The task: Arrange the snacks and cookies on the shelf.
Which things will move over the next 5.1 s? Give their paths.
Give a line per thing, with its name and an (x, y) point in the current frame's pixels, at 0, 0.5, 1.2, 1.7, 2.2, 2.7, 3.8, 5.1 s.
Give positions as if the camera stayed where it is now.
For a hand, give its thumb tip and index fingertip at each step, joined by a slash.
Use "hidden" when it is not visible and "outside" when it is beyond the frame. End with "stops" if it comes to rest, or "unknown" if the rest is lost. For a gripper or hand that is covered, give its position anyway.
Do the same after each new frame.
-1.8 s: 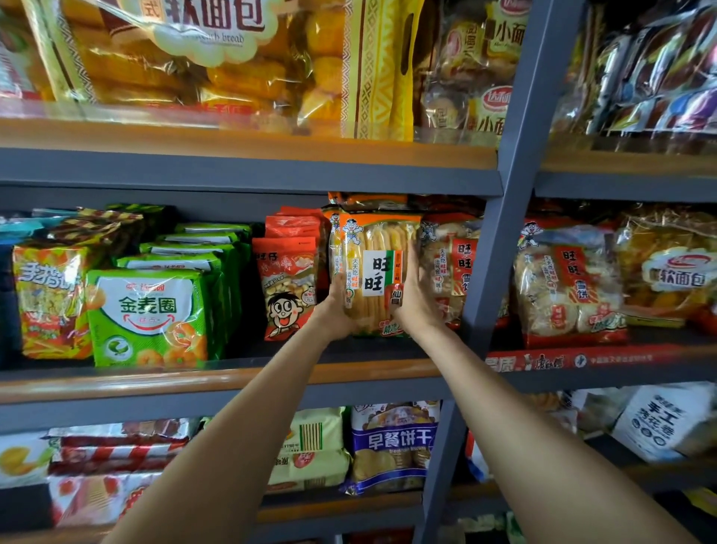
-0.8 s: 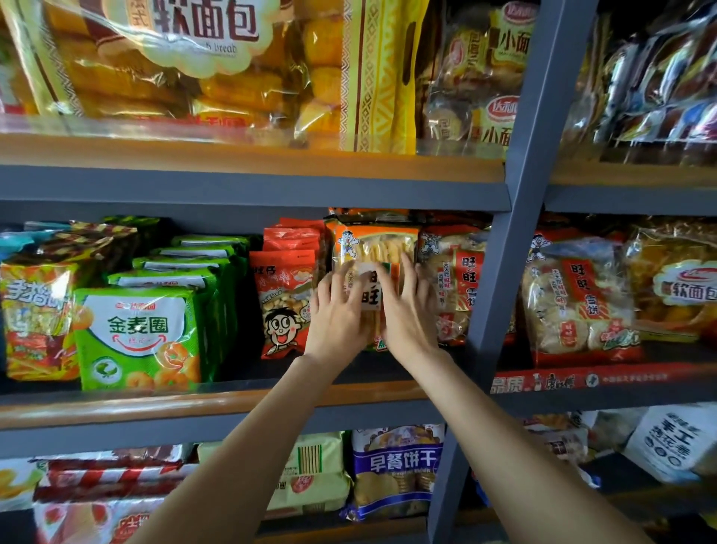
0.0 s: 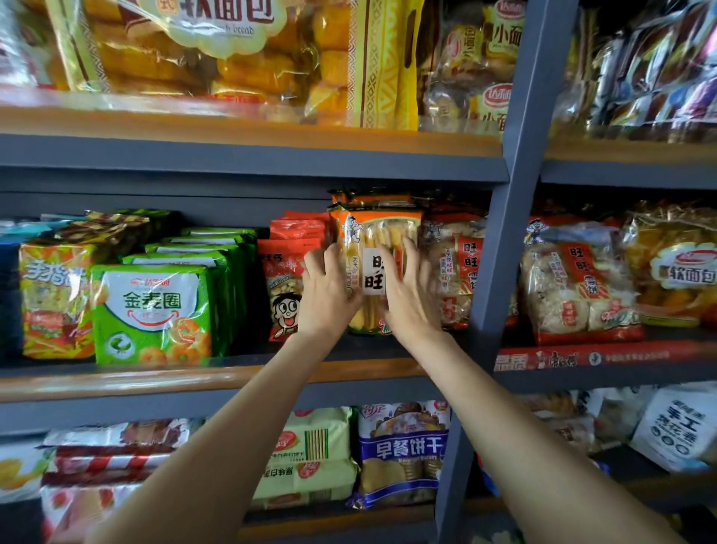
red bag of round rice crackers: (579, 279) (579, 279) (601, 274) (598, 270) (604, 271) (599, 272) (585, 265) (597, 268)
left hand: (361, 291)/(334, 245) (355, 278)/(341, 259) (580, 286)/(553, 256) (582, 298)/(540, 258) (597, 305)/(547, 262) (596, 311)/(540, 265) (549, 317)/(519, 269) (493, 312)/(478, 260)
right hand: (388, 301)/(383, 241) (405, 303)/(391, 248) (588, 283)/(611, 255) (599, 306)/(624, 237) (607, 308)/(628, 240) (610, 305)/(622, 240) (594, 300)/(613, 240) (524, 293)/(504, 239)

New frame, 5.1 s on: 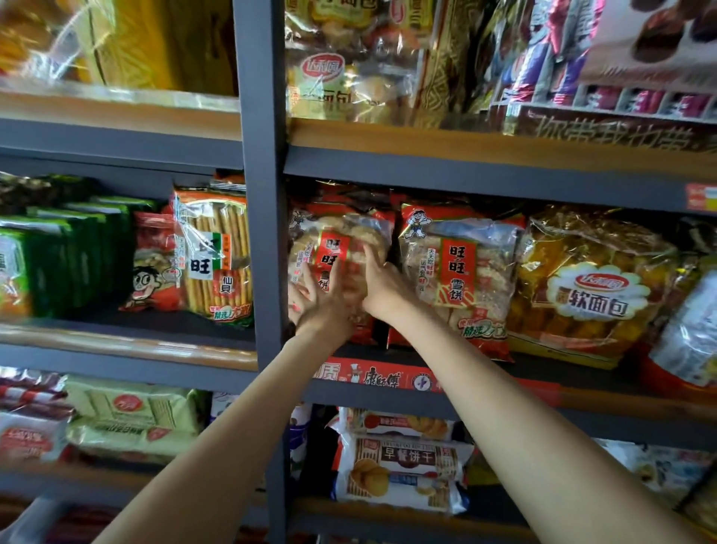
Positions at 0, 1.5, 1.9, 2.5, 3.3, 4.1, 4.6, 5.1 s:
left hand: (341, 314)/(336, 256) (369, 306)/(341, 241) (368, 305)/(347, 241) (384, 317)/(372, 243) (412, 329)/(427, 249) (407, 310)/(444, 256) (453, 324)/(463, 239) (436, 321)/(454, 254)
right hand: (370, 299)/(362, 236) (372, 225)/(378, 192) (380, 292)/(388, 231) (462, 315)/(430, 248) (480, 340)/(473, 257) (472, 331)/(466, 256) (492, 250)/(480, 223) (495, 235)/(486, 227)

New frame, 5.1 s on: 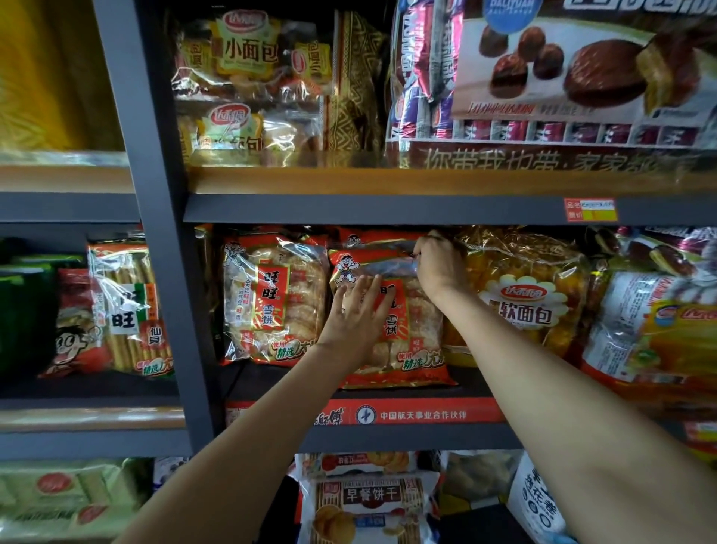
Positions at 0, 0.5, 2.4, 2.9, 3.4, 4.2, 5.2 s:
red bag of round rice crackers: (388, 315) (386, 301) (378, 310) (378, 310) (378, 310) (393, 313) (389, 295)
left hand: (380, 347)/(389, 279) (376, 330)/(383, 271) (202, 350)/(211, 344) unknown
right hand: (427, 256)/(419, 249) (425, 250)/(417, 234) (311, 366)/(295, 312) unknown

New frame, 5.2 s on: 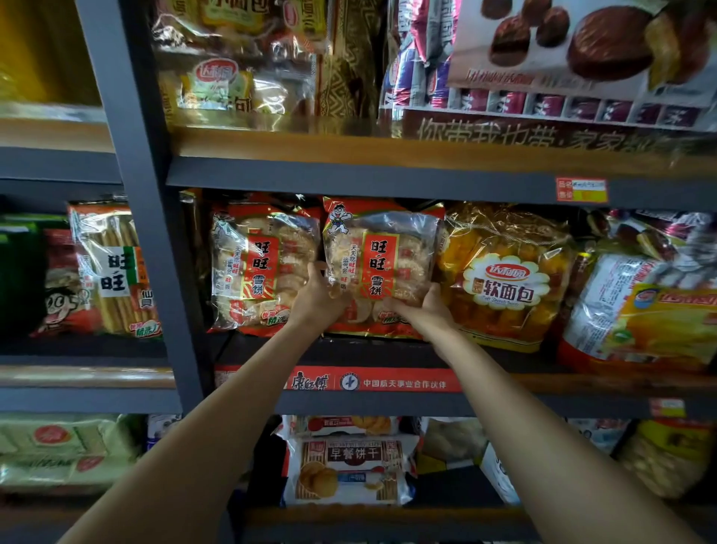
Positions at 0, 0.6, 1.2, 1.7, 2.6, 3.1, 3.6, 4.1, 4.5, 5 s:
red bag of round rice crackers: (379, 268) (366, 269) (367, 270) (369, 282) (362, 269) (366, 273) (366, 280) (359, 272) (367, 266) (368, 266)
left hand: (351, 291)/(324, 268) (337, 289)/(302, 250) (329, 306)/(298, 264) (338, 323)/(305, 281) (337, 302)/(309, 274) (332, 311)/(296, 288) (334, 321)/(296, 300) (336, 316)/(299, 285) (329, 308)/(312, 282) (330, 310)/(299, 286)
right hand: (383, 295)/(421, 286) (369, 302)/(389, 234) (377, 306)/(370, 251) (381, 328)/(398, 274) (389, 301)/(395, 269) (390, 311)/(410, 263) (381, 320)/(414, 272) (391, 301)/(406, 263) (400, 298)/(411, 268) (388, 311)/(418, 278)

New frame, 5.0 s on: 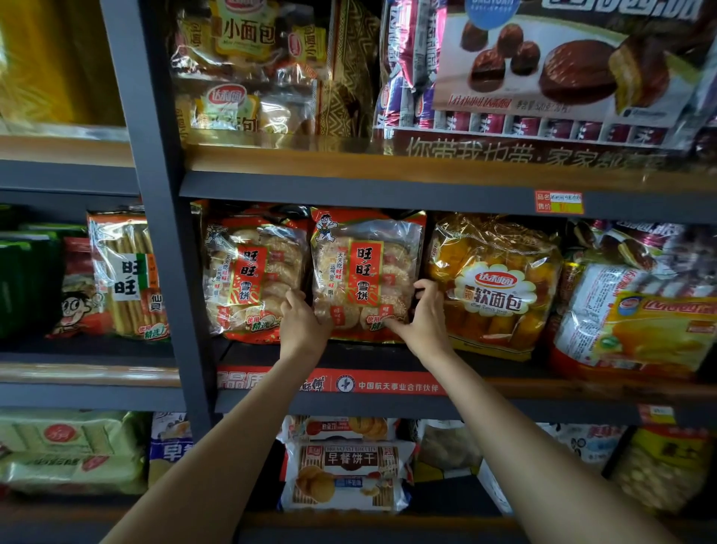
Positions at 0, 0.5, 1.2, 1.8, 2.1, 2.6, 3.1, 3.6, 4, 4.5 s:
red bag of round rice crackers: (365, 274) (364, 275) (364, 284) (367, 284) (352, 279) (356, 279) (348, 271) stops
left hand: (329, 315)/(300, 293) (318, 308)/(296, 285) (265, 342)/(274, 324) (302, 310)/(296, 294) (320, 322)/(310, 308) (313, 321)/(299, 299) (312, 314)/(299, 292) (311, 314)/(293, 290) (317, 316)/(290, 284) (318, 319)/(296, 288)
right hand: (384, 317)/(413, 285) (376, 293)/(398, 261) (282, 328)/(293, 322) (361, 281)/(393, 254) (365, 316)/(410, 274) (362, 325)/(410, 296) (366, 300)/(398, 288) (362, 306)/(395, 294) (357, 316)/(395, 302) (373, 301)/(403, 286)

